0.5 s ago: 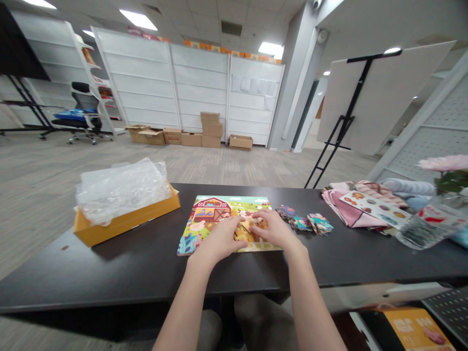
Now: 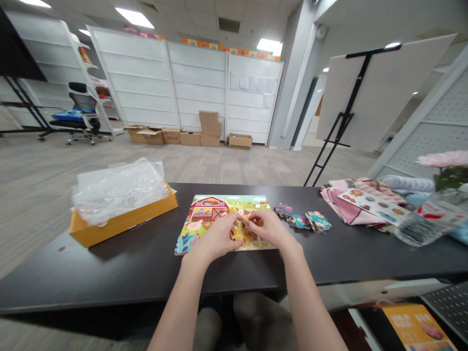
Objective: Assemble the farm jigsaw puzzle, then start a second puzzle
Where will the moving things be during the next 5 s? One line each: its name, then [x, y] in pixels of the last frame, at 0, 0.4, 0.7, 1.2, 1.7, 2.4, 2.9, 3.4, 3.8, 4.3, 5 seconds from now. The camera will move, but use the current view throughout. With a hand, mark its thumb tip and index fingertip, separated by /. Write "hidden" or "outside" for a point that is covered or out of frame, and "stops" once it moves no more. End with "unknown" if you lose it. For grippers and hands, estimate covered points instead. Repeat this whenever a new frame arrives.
purple and teal puzzle piece: hidden hidden hidden hidden [294, 226] [304, 242] stops
bunch of yellow-backed teal puzzle pieces: [243, 230] [245, 233] [249, 232] [253, 229] [268, 229] [266, 225] [267, 227] [259, 220] [260, 221] [263, 217] [334, 244]
left hand: [239, 242]/[243, 222] [241, 242]/[240, 230] [238, 242]/[239, 234] [247, 237]/[242, 227] [247, 224]/[246, 216] [256, 232]/[259, 228] [256, 226]/[258, 221] [259, 227]/[261, 210] [250, 221]/[259, 219] [253, 218]/[254, 206] [248, 219]/[248, 210]
right hand: [249, 223]/[248, 226] [261, 208]/[257, 209] [263, 210]/[261, 209] [256, 234]/[249, 220] [297, 230]/[297, 227] [264, 228]/[264, 220] [263, 235]/[263, 223] [260, 226]/[253, 206] [263, 209]/[257, 214] [266, 214]/[268, 210] [340, 240]/[334, 236]

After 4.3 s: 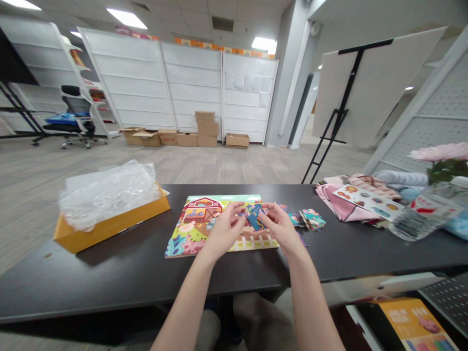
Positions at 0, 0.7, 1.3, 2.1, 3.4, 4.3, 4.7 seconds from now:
navy blue corner puzzle piece: [241, 214] [241, 214] [241, 214] [225, 215] [200, 206] [194, 199] [194, 198]
bunch of yellow-backed teal puzzle pieces: [254, 216] [328, 242] [329, 243] stops
left hand: [245, 218]/[247, 205] [241, 219]/[240, 210] [218, 210]/[217, 206] [213, 213]/[214, 209] [199, 212]/[201, 204] [189, 203]/[195, 199] [191, 204]/[195, 199]
right hand: [257, 213]/[261, 209] [335, 237]/[329, 233] [304, 215]/[302, 211] [234, 219]/[236, 215] [235, 217]/[235, 218] [249, 224]/[247, 225] [251, 225]/[247, 228]

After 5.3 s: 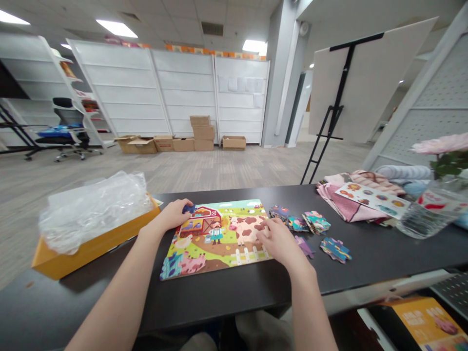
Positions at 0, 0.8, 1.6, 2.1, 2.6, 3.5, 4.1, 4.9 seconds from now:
orange patterned puzzle piece: hidden hidden [259, 212] [232, 220] [217, 225] [209, 240] [210, 246] [216, 248]
blue and brown puzzle piece: hidden hidden hidden hidden [223, 229] [241, 225] [246, 240] [235, 244]
left hand: [188, 213]/[192, 207] [187, 214]/[193, 209] [203, 201]/[208, 196] [236, 227]/[233, 223] [224, 228]/[213, 215] [216, 240]/[215, 229] [216, 246]/[211, 239] [215, 244]/[217, 239]
right hand: [261, 232]/[259, 230] [295, 221]/[297, 221] [260, 213]/[265, 199] [235, 223]/[237, 218] [234, 227]/[226, 223] [243, 219]/[240, 214] [238, 228]/[241, 227] [226, 232]/[227, 233]

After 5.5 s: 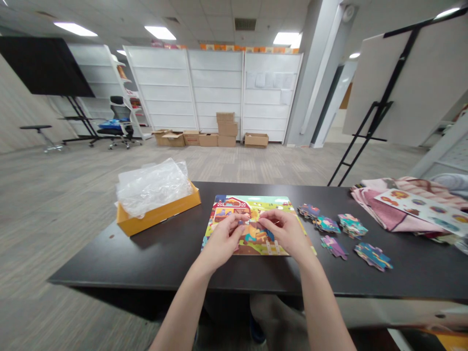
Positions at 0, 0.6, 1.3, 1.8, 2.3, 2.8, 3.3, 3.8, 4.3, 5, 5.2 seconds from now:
orange patterned puzzle piece: [249, 232] [242, 227] [244, 224] [243, 223] [244, 223] [243, 223] [244, 224] stops
blue and brown puzzle piece: [266, 231] [269, 225] [259, 224] [258, 224] [258, 224] [257, 224] [256, 226] [255, 216] [254, 214] stops
left hand: [250, 225]/[249, 223] [249, 225]/[243, 218] [250, 223]/[244, 216] [250, 222]/[243, 215] [250, 222]/[242, 215] [251, 222]/[242, 215] [251, 223]/[244, 219] [252, 222]/[244, 219] [253, 220]/[243, 218] stops
right hand: [260, 219]/[259, 220] [264, 213]/[265, 215] [258, 218]/[262, 215] [259, 217]/[264, 215] [258, 218]/[263, 216] [255, 220]/[262, 218] [257, 220]/[257, 215] [252, 222]/[253, 211] [251, 222]/[258, 214] stops

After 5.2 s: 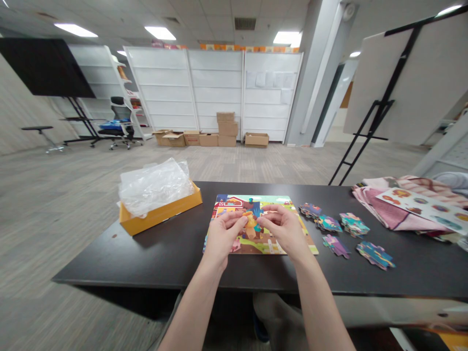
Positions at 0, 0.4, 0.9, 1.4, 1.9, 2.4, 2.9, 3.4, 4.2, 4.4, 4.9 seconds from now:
orange patterned puzzle piece: [249, 225] [251, 225] [255, 227] [255, 228] [250, 219] [247, 214] [246, 212] [247, 213] hidden hidden hidden
blue and brown puzzle piece: [254, 211] [255, 211] [259, 218] [261, 222] [254, 212] [253, 209] stops
dark blue and purple puzzle piece: hidden hidden [312, 209] [312, 209] [312, 209] [312, 209] [316, 211] [318, 210] [254, 227] [251, 223] [249, 221]
left hand: [252, 217]/[246, 215] [251, 219]/[246, 217] [254, 239]/[257, 228] [258, 238]/[260, 230] [252, 224]/[254, 217] [253, 220]/[254, 213] [254, 223]/[254, 221] [251, 224]/[253, 223] [252, 223]/[252, 211] [251, 221]/[244, 208] [247, 228]/[248, 206]
right hand: [256, 217]/[262, 211] [256, 218]/[262, 214] [262, 223]/[264, 217] [269, 231]/[269, 224] [276, 229]/[273, 226] [328, 220]/[328, 219] [313, 213]/[315, 208] [316, 213]/[317, 207] [260, 226]/[257, 222] [256, 225]/[259, 222] [254, 221]/[259, 221]

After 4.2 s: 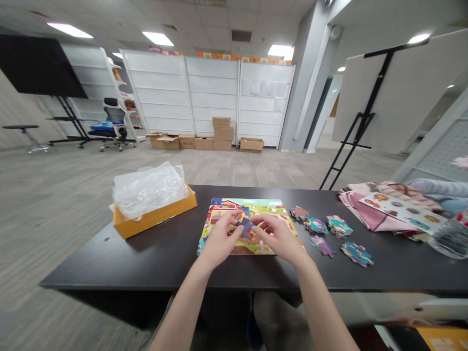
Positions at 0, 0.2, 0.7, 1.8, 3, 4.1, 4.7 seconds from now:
dark blue and purple puzzle piece: [246, 228] [243, 225] [242, 223] [211, 216] [212, 209] stops
left hand: [245, 225]/[245, 213] [243, 223]/[237, 211] [240, 230]/[241, 209] [210, 221]/[210, 214] [209, 212]/[213, 207] [220, 212]/[217, 205] [220, 212]/[217, 206]

